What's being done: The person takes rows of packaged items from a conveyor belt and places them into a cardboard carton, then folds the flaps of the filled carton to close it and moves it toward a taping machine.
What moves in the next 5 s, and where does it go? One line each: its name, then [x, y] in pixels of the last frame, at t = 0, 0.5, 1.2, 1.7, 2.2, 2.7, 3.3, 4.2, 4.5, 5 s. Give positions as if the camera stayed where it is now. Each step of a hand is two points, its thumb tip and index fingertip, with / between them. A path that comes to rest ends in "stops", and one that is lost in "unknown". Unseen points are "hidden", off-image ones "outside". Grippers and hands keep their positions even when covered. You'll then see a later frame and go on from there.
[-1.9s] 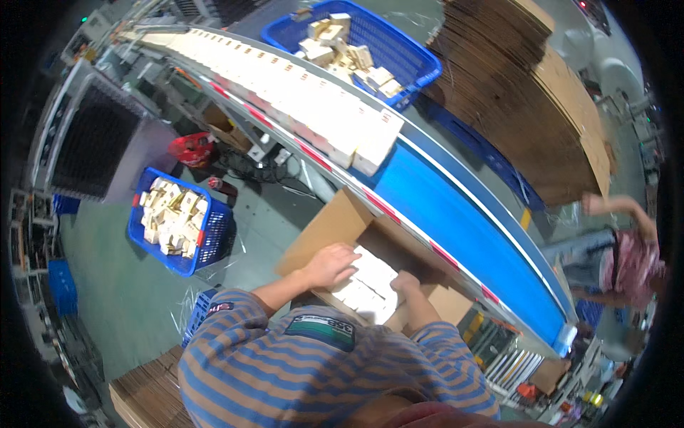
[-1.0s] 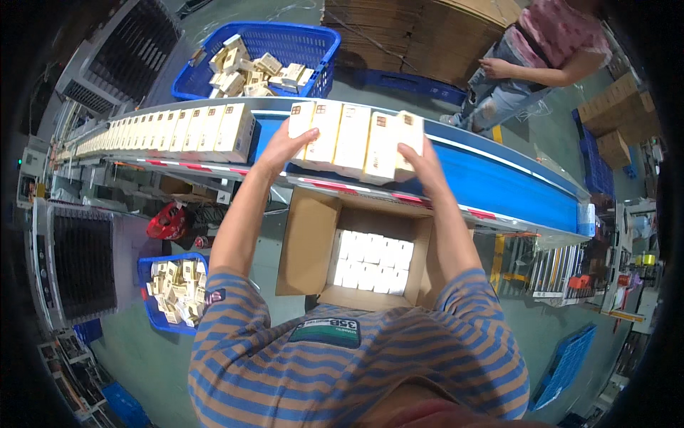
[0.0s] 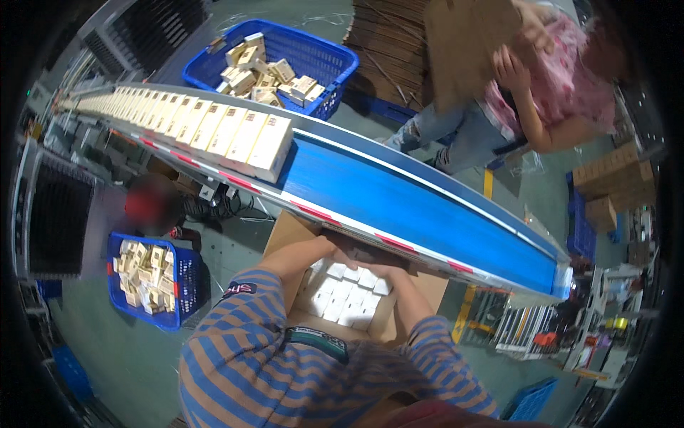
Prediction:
row of cream tissue packs: [358, 276] [349, 260] [352, 255] [352, 255] [352, 255] hidden hidden hidden hidden hidden
row of cream tissue packs: [237, 137] [237, 137] [290, 152] [202, 108] [283, 129] [359, 277] [334, 314] [331, 302] [329, 302] [333, 313]
row of cream tissue packs: hidden hidden hidden hidden hidden hidden hidden [212, 127] [220, 132] [340, 162]
left hand: [354, 269]/[360, 247] [338, 297]/[344, 261] [272, 135]/[274, 126] [167, 89]/[174, 93] [225, 111]/[242, 121] [288, 245]/[300, 244] [324, 295]/[323, 259] [327, 267]/[324, 253] [229, 133]/[214, 124] [300, 154]/[292, 129]
right hand: [352, 264]/[364, 242] [340, 287]/[354, 264] [343, 170]/[369, 152] [260, 114]/[269, 113] [359, 145]/[342, 141] [435, 285]/[424, 268] [345, 281]/[353, 267] [340, 279]/[351, 264] [343, 279]/[354, 264] [368, 184]/[385, 174]

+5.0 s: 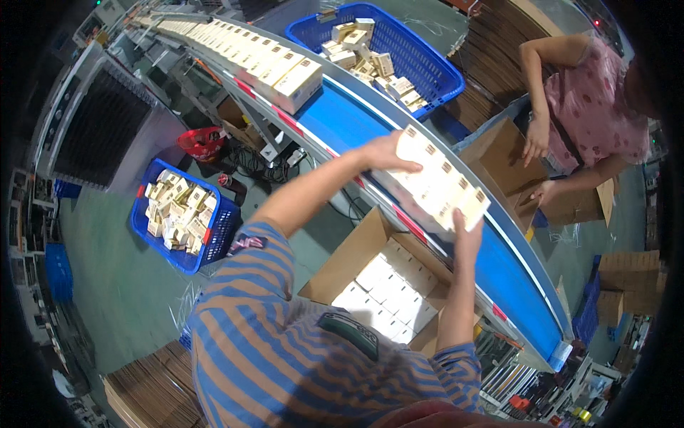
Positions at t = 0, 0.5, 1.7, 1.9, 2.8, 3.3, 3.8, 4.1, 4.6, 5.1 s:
brown cardboard carton: [385, 287] [385, 287] [405, 320] [401, 321] [374, 303] [398, 319] [395, 313] [402, 330] [455, 393] [500, 409]
row of cream tissue packs: [436, 182] [431, 290] [398, 264] [398, 264] hidden hidden hidden hidden hidden hidden
left hand: [410, 164]/[404, 135] [412, 291]/[414, 235] [375, 322]/[385, 292] [340, 347]/[346, 339] [326, 257]/[313, 226] [407, 310]/[419, 298] [381, 259]/[385, 257] [394, 277]/[389, 280] [452, 344]/[443, 345] [493, 367]/[486, 373]
right hand: [458, 214]/[470, 208] [448, 319]/[479, 307] [425, 292]/[440, 276] [439, 288]/[454, 276] [398, 279]/[424, 273] [416, 332]/[422, 329] [414, 330]/[422, 332] [427, 351]/[417, 348] [465, 407]/[454, 404] [512, 420]/[504, 421]

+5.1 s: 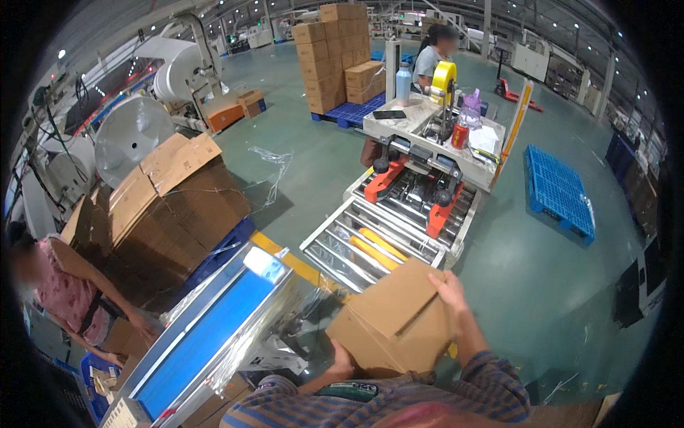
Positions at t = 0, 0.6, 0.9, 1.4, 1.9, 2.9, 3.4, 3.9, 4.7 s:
brown cardboard carton: [393, 321] [375, 242] [393, 195] [406, 186] [415, 191] hidden hidden hidden hidden
left hand: [333, 337]/[354, 333] [349, 273]/[335, 279] [372, 219]/[353, 226] [384, 248]/[380, 259] [373, 410]/[376, 417] outside outside outside unknown
right hand: [429, 277]/[440, 277] [367, 228]/[376, 215] [383, 203]/[390, 187] [393, 202]/[396, 185] [390, 360]/[385, 355] [310, 427]/[313, 421] outside outside outside

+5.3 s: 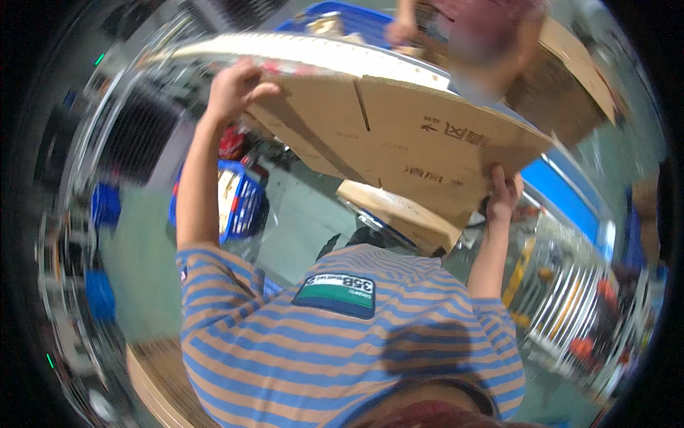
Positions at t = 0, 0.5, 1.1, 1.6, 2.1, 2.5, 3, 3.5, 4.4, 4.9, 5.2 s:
brown cardboard carton: [390, 144] [386, 117] [354, 142] [348, 166] [353, 164] [376, 164] [412, 199] [373, 177] [382, 181] [382, 175] [387, 179]
left hand: [280, 93]/[265, 81] [365, 122]/[376, 93] [371, 140]/[365, 122] [404, 190]/[394, 185] [400, 119]/[395, 102] [368, 121]/[369, 117] [382, 183]/[391, 188] [342, 219]/[343, 212] [356, 182]/[343, 157] [352, 181]/[342, 155] [349, 189]/[338, 162]
right hand: [488, 167]/[492, 157] [471, 132]/[495, 127] [479, 145]/[503, 137] [403, 223]/[414, 217] [384, 189]/[395, 176] [414, 206]/[430, 181] [499, 258]/[481, 248] [443, 218]/[430, 216] [435, 202]/[458, 197] [432, 197]/[442, 194] [432, 195]/[444, 193]

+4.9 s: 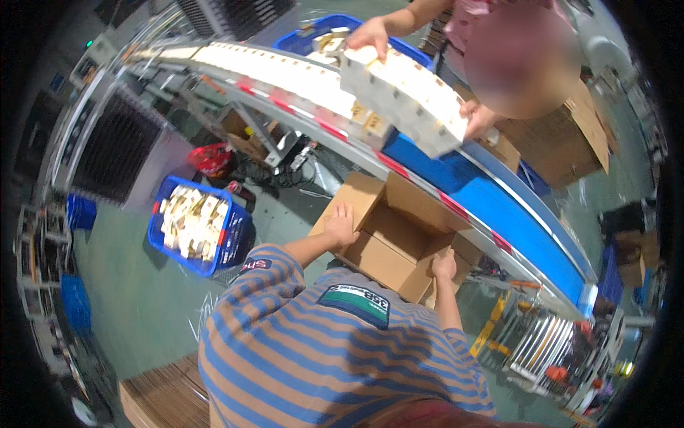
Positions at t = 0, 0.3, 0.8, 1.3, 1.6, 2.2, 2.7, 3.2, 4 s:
brown cardboard carton: [393, 238] [397, 241] [397, 240] [397, 239] [398, 240] [396, 241] [393, 241] [393, 235] [383, 222]
row of cream tissue packs: hidden hidden hidden hidden hidden [356, 110] [356, 110] [356, 110] [427, 128]
left hand: [357, 236]/[348, 205] [352, 242]/[343, 211] [347, 242]/[341, 212] [349, 242]/[342, 212] [350, 242]/[342, 212] [351, 242]/[344, 213] [349, 242]/[340, 212] [348, 179]/[339, 157] [411, 110]/[411, 104]
right hand: [436, 256]/[446, 253] [436, 254]/[447, 252] [434, 253]/[445, 251] [434, 253]/[445, 251] [435, 253]/[446, 251] [435, 254]/[446, 252] [434, 253]/[445, 253] [448, 232]/[455, 228] [468, 150]/[473, 149]

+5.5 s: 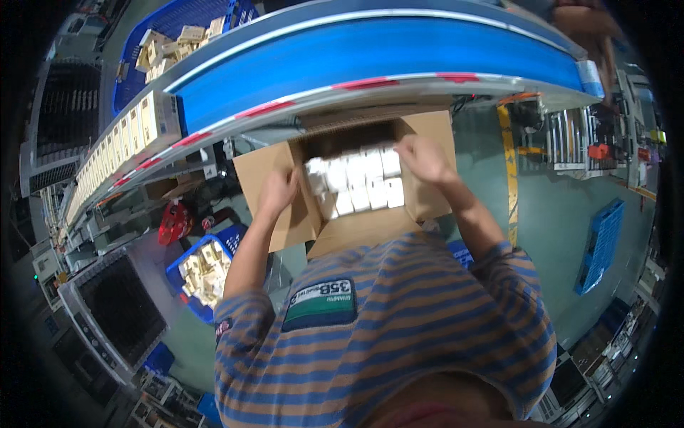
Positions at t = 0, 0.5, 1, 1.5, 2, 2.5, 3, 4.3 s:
brown cardboard carton: [353, 187] [353, 165] stops
row of cream tissue packs: [144, 126] [144, 126] [177, 106] [303, 34] [349, 139] [353, 143] [351, 140] [313, 140]
row of cream tissue packs: hidden hidden hidden [136, 137] [136, 137] [136, 137] [136, 137] [231, 75]
left hand: [299, 172]/[295, 176] [349, 175]/[341, 155] [156, 114]/[142, 126] [260, 58]/[250, 44] [346, 167]/[326, 131] [361, 168]/[347, 130] [350, 173]/[337, 135] [184, 88]/[185, 78]
right hand: [395, 149]/[400, 152] [369, 166]/[368, 150] [317, 89]/[312, 66] [367, 37]/[383, 17] [370, 160]/[388, 119] [363, 166]/[369, 137] [357, 173]/[354, 136] [266, 64]/[284, 36]

